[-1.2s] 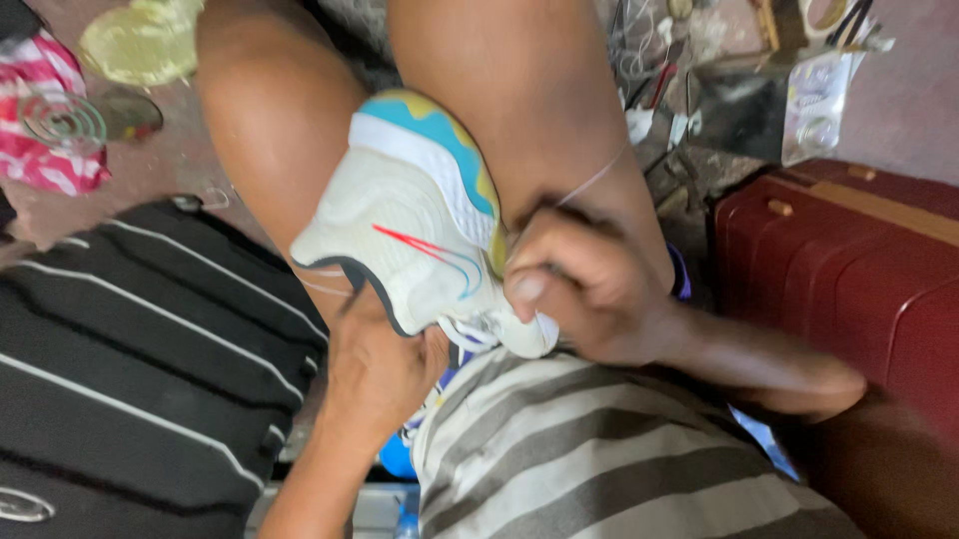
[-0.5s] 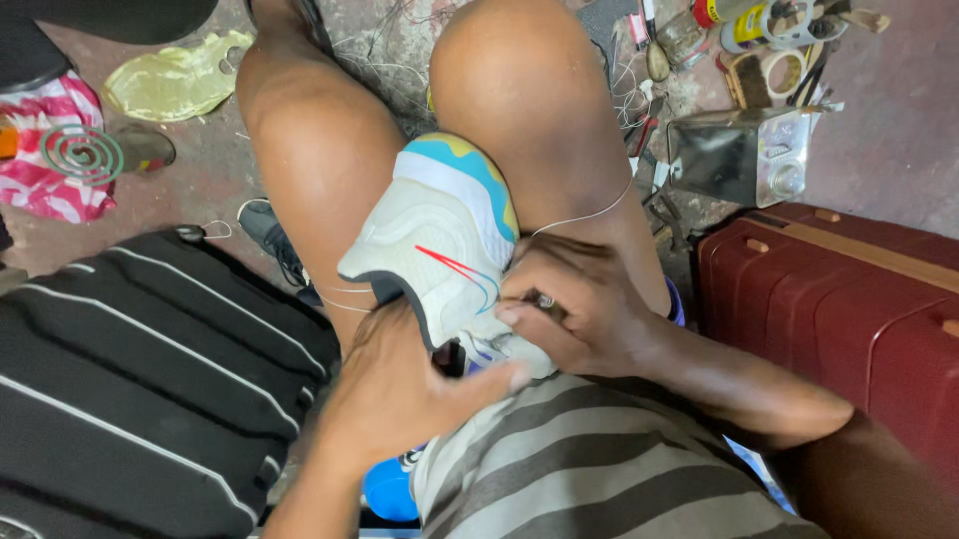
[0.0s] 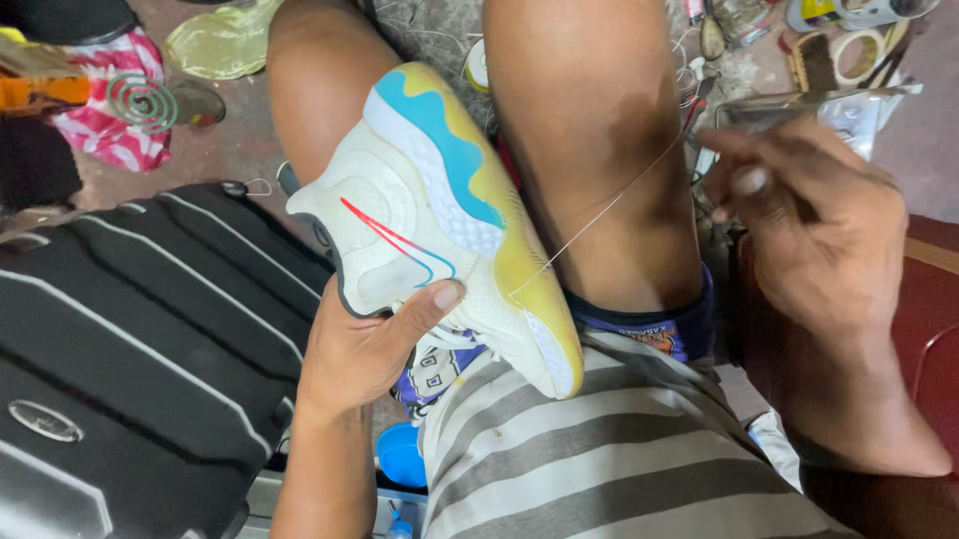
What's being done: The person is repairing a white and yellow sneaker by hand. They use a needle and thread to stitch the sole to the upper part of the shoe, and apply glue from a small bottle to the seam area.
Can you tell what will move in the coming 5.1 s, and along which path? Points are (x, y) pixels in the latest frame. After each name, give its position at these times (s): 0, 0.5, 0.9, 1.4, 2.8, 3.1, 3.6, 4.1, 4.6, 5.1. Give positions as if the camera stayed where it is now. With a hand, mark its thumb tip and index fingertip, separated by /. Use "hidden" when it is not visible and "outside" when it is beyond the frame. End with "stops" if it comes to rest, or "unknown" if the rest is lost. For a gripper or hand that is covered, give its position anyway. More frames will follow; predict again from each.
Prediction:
white and yellow sneaker: (435, 228) (441, 233) (445, 220) (455, 196) (480, 189) (476, 193) (456, 201) (457, 200) (451, 192) (449, 203)
stitching needle with brass handle: (548, 271) (547, 299) (543, 280) (559, 240) (585, 233) (588, 235) (539, 244) (532, 242) (553, 236) (573, 231)
white sewing thread: (602, 214) (609, 195) (603, 192) (592, 175) (351, 229) (439, 285) (606, 171) (611, 165) (605, 161) (572, 186)
left hand: (451, 294)/(449, 256) (455, 302)/(453, 258) (464, 285)/(438, 220) (490, 256)/(486, 246) (443, 286)/(439, 259) (420, 295)/(421, 285) (437, 263)/(438, 252) (453, 282)/(448, 229) (447, 286)/(454, 247) (445, 284)/(453, 243)
right hand: (732, 167)/(707, 155) (588, 315)/(552, 281) (587, 296)/(550, 262) (582, 272)/(553, 237) (562, 242)/(567, 224) (557, 245)/(559, 224) (547, 253)/(552, 240) (545, 256)/(548, 246) (564, 262)/(542, 237) (566, 253)/(606, 201)

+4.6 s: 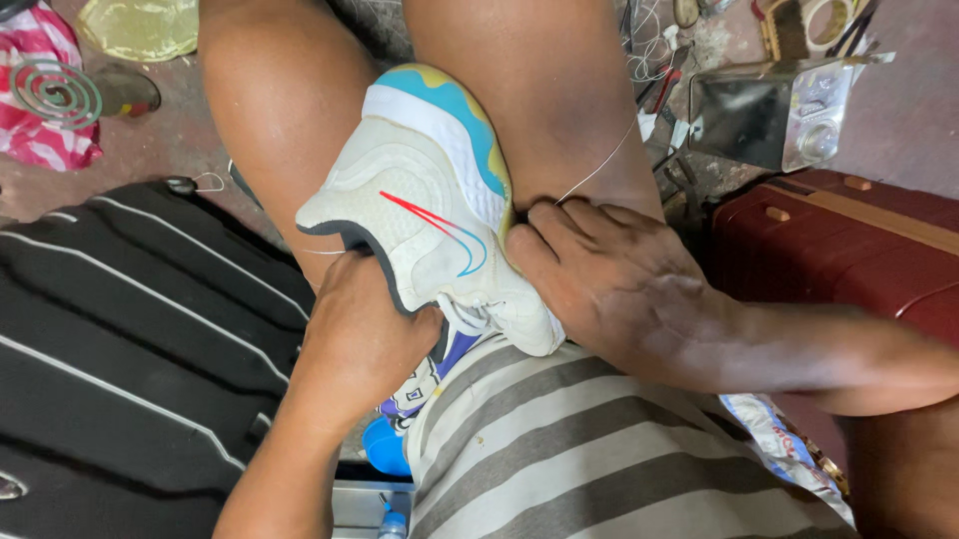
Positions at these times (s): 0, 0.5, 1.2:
stitching needle with brass handle: (544, 249) (565, 241) (563, 238)
white sewing thread: (598, 168) (562, 194) (571, 179)
left hand: (433, 304)/(438, 261) (430, 303)/(436, 258) (549, 275)/(541, 245)
right hand: (557, 280)/(533, 254) (559, 266)/(599, 208) (570, 261)/(604, 232)

